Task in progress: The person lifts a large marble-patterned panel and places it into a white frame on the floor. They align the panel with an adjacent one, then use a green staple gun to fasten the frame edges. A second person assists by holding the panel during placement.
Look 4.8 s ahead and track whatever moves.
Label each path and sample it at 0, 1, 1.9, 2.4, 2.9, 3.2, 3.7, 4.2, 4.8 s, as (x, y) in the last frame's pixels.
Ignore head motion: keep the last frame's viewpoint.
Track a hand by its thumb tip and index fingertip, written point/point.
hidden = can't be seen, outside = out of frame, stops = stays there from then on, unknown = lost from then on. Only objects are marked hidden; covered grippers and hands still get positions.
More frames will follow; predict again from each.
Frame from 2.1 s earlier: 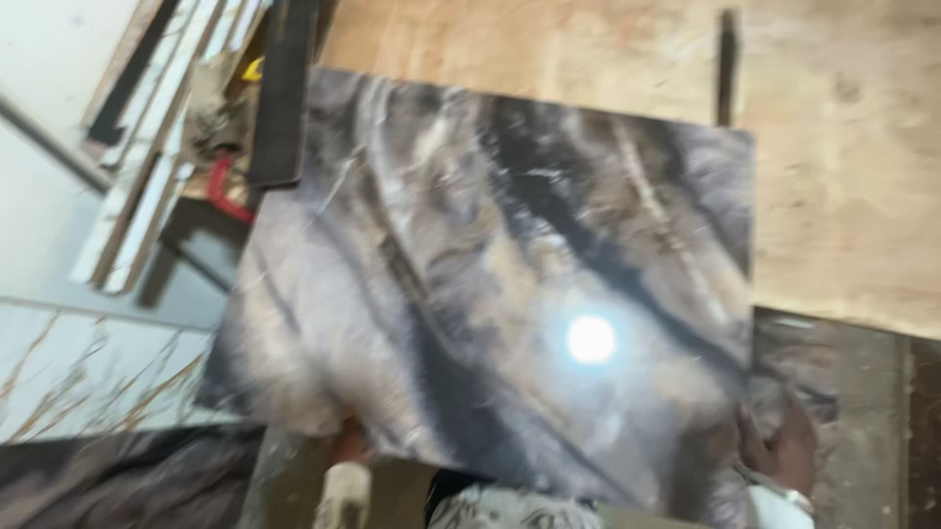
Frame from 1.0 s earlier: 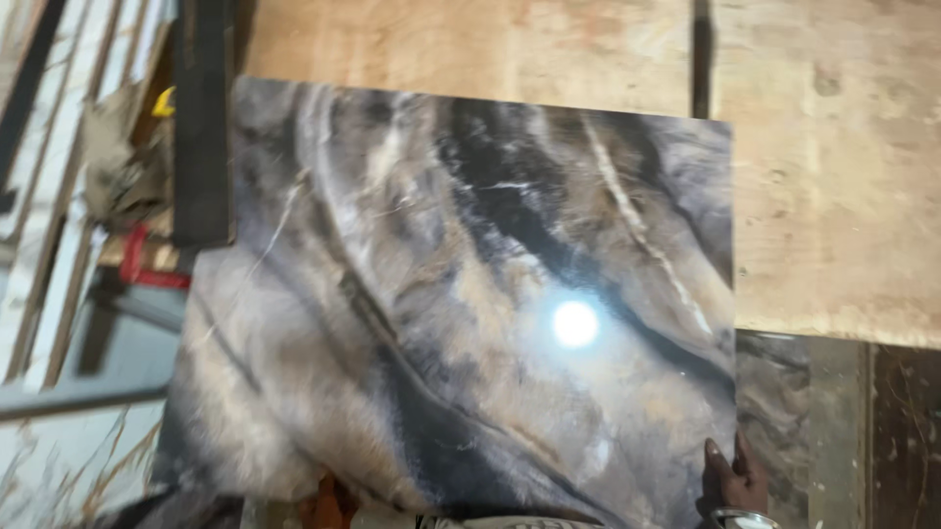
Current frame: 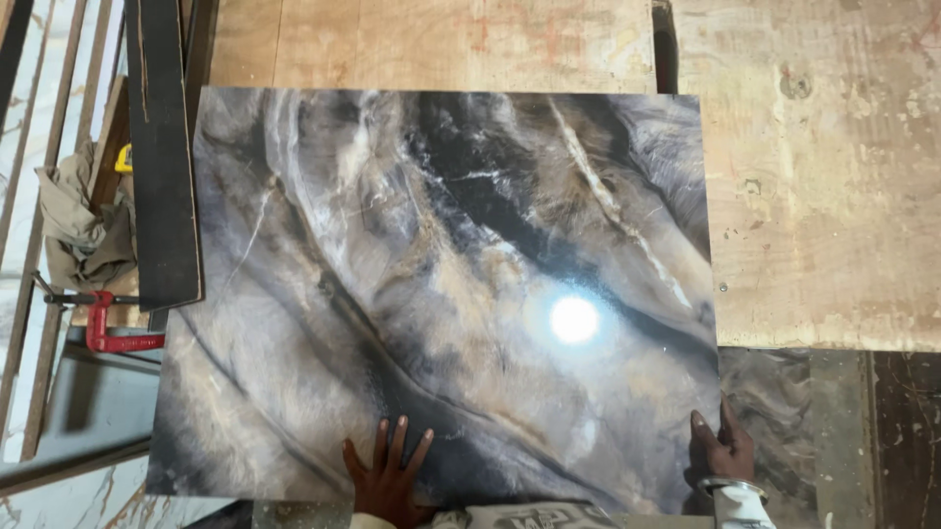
large marble-patterned panel: (445, 287) (451, 226) (450, 198) (463, 175) (462, 159) (466, 154) (468, 161) (460, 174) (468, 180)
left hand: (448, 503)/(427, 432) (454, 440)/(427, 358) (453, 399)/(429, 318) (462, 367)/(439, 282) (463, 346)/(442, 258) (470, 335)/(446, 247) (471, 328)/(451, 237) (476, 322)/(451, 227) (484, 308)/(458, 213)
right hand: (694, 420)/(709, 392) (685, 329)/(752, 339) (568, 399)/(574, 357) (572, 359)/(584, 317) (571, 343)/(583, 293) (576, 329)/(588, 281) (580, 323)/(590, 270) (578, 311)/(588, 258) (588, 299)/(598, 239)

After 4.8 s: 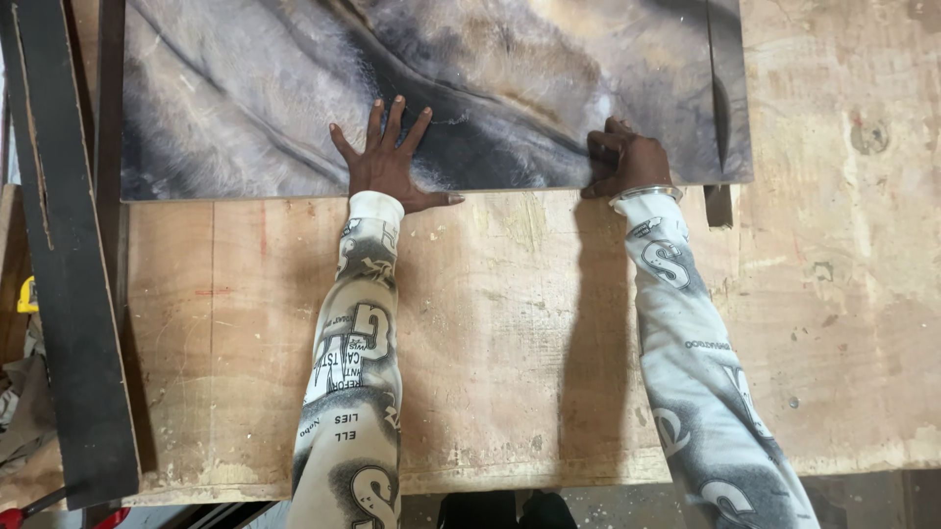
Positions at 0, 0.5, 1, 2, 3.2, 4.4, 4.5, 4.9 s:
large marble-patterned panel: (434, 29) (428, 13) (435, 18) outside stops
left hand: (466, 207)/(430, 100) (476, 183)/(441, 70) (444, 121)/(392, 65) outside outside outside outside outside
right hand: (580, 196)/(587, 126) (577, 170)/(591, 95) (651, 477)/(680, 459) (797, 526)/(802, 510) outside outside outside outside

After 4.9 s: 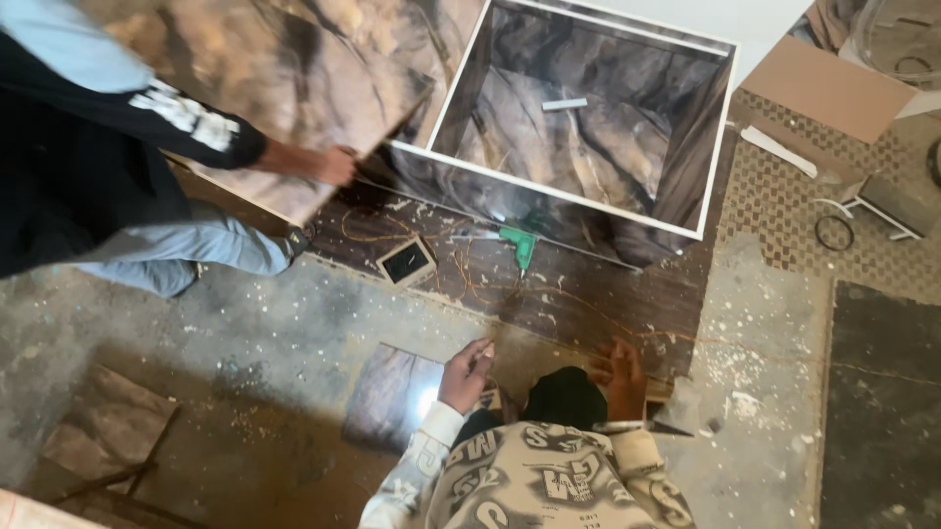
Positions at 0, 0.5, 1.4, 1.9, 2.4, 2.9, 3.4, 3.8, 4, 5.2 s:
large marble-patterned panel: (272, 88) (272, 88) (272, 88) (273, 83) (291, 107) (356, 96) (454, 96) (500, 97) (520, 100) (554, 102)
left hand: (492, 349)/(493, 338) (543, 264)/(540, 265) (374, 204)/(375, 221) (278, 169)/(264, 200) (323, 197)/(304, 216) (403, 186)/(382, 205) (487, 198)/(484, 204) (531, 209)/(537, 216) (551, 213)/(556, 219) (441, 160)/(435, 164)
right hand: (619, 341)/(612, 330) (623, 221)/(614, 220) (523, 153)/(519, 160) (363, 98)/(372, 110) (370, 115)/(384, 124) (452, 110)/(463, 126) (563, 118)/(568, 138) (617, 125)/(615, 144) (637, 135)/(634, 156) (671, 143)/(677, 164)

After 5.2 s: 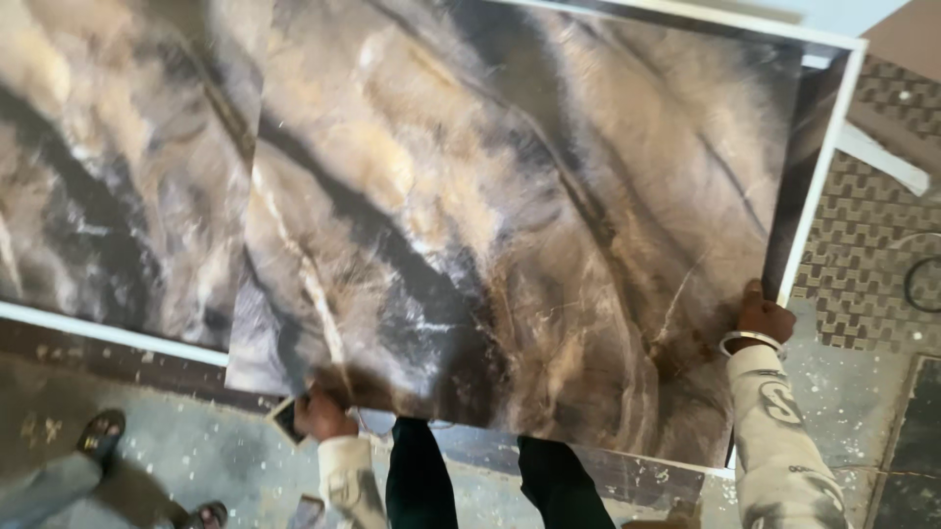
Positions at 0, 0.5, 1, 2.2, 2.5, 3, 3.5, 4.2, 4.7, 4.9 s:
large marble-patterned panel: (507, 228) (507, 222) (512, 228) (536, 221) (494, 189) stops
left hand: (297, 353)/(293, 349) (308, 360)/(312, 361) (312, 357)/(315, 353) (303, 362)/(319, 346) (214, 409)/(237, 382) (348, 392)/(366, 373) (442, 466)/(445, 439) (394, 505)/(379, 493) (289, 327)/(223, 308) (249, 231)/(170, 186)
right hand: (756, 250)/(763, 288) (740, 285)/(754, 295) (724, 279)/(779, 295) (501, 350)/(523, 316) (555, 417)/(566, 387) (570, 447)/(598, 426) (580, 468)/(592, 451) (573, 443)/(582, 430) (489, 329)/(537, 270) (427, 278)/(480, 210)

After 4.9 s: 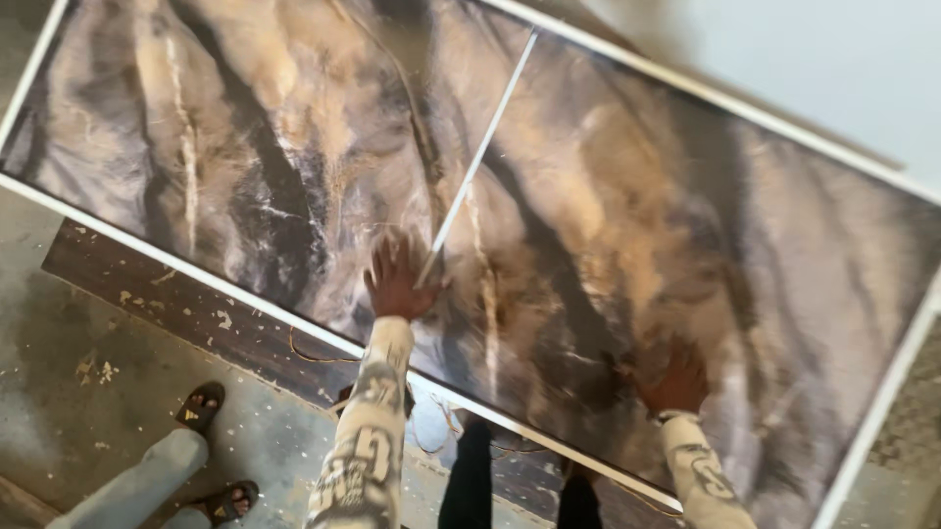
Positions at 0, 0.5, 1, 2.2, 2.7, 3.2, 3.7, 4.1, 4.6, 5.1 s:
left hand: (459, 269)/(403, 212) (467, 225)/(420, 170) (478, 231)/(434, 178) (395, 242)/(349, 199) (399, 251)/(353, 207) (402, 252)/(356, 208) (400, 252)/(356, 208) (397, 249)/(353, 207) (398, 249)/(354, 209) (396, 240)/(353, 201)
right hand: (604, 350)/(667, 302) (577, 313)/(656, 283) (557, 313)/(634, 283) (537, 294)/(612, 266) unknown

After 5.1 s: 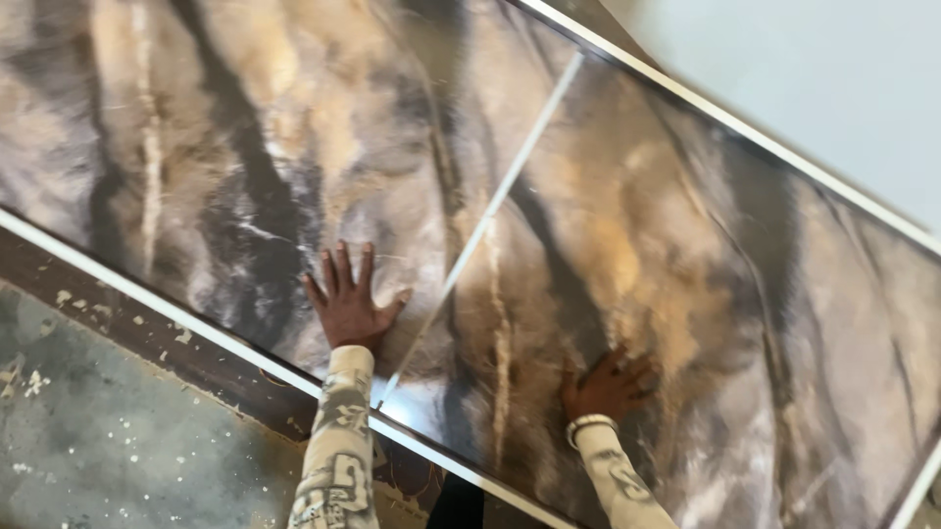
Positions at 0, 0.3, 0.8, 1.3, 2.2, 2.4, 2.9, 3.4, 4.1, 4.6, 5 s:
left hand: (417, 281)/(371, 229) (479, 307)/(415, 249) (545, 377)/(486, 305) (542, 373)/(492, 299) (525, 349)/(456, 311) (534, 351)/(467, 305) (524, 341)/(483, 291) (512, 331)/(495, 276) (555, 344)/(551, 286) (570, 344)/(553, 289) (471, 321)/(457, 276)
right hand: (563, 343)/(636, 324) (559, 368)/(628, 332) (688, 522)/outside (670, 508)/(776, 518) (634, 508)/(730, 505) (677, 525)/(774, 526) (650, 456)/(745, 452) (633, 449)/(720, 424) (678, 447)/(765, 427) (654, 429)/(740, 415) (598, 390)/(679, 373)

